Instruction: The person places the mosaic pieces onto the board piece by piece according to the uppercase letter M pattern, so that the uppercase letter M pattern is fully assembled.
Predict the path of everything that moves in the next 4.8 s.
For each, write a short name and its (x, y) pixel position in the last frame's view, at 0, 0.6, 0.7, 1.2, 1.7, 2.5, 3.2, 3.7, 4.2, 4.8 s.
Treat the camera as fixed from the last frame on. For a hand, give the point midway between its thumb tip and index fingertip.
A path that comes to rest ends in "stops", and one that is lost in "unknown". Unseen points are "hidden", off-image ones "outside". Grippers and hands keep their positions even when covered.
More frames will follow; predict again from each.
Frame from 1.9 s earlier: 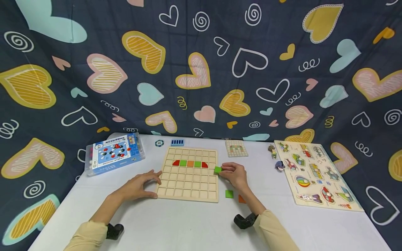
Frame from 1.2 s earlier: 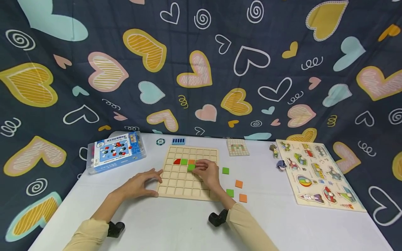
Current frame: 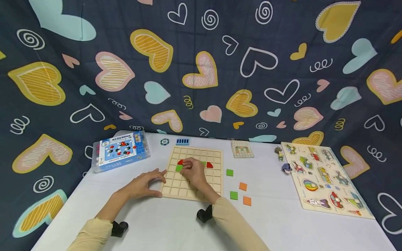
orange square mosaic tile: (243, 186) (243, 186) (243, 186) (243, 186) (245, 184) (237, 181) (198, 177) (182, 176) (179, 175) (177, 176)
right hand: (179, 167) (195, 168) (202, 169) (237, 181) (245, 185) (238, 180) (198, 176) (181, 175) (179, 174) (177, 174)

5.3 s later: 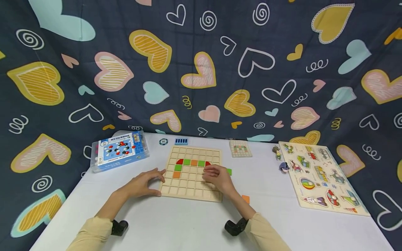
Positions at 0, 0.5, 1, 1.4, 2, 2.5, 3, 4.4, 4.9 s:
green square mosaic tile: (229, 172) (229, 172) (229, 172) (227, 170) (227, 169) (225, 168) (209, 168) (194, 169) (193, 169)
right hand: (202, 174) (238, 180) (230, 170) (228, 170) (228, 169) (225, 169) (209, 167) (193, 169) (194, 168)

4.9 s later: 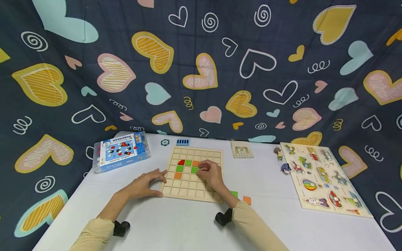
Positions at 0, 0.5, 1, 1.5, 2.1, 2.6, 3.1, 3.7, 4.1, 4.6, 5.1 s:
green square mosaic tile: (234, 194) (234, 194) (234, 194) (234, 194) (233, 192) (234, 182) (226, 176) (216, 172) (213, 171) (210, 171) (209, 171)
right hand: (195, 169) (209, 170) (231, 178) (232, 193) (232, 191) (235, 182) (226, 176) (216, 172) (213, 171) (210, 170) (224, 172)

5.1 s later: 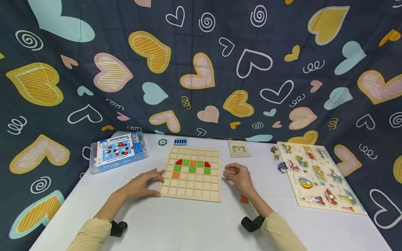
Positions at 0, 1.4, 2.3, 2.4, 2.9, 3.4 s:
orange square mosaic tile: (244, 199) (244, 195) (225, 182) (222, 180) (213, 178) (207, 177)
right hand: (222, 171) (245, 197) (226, 183) (223, 181) (213, 178) (208, 177)

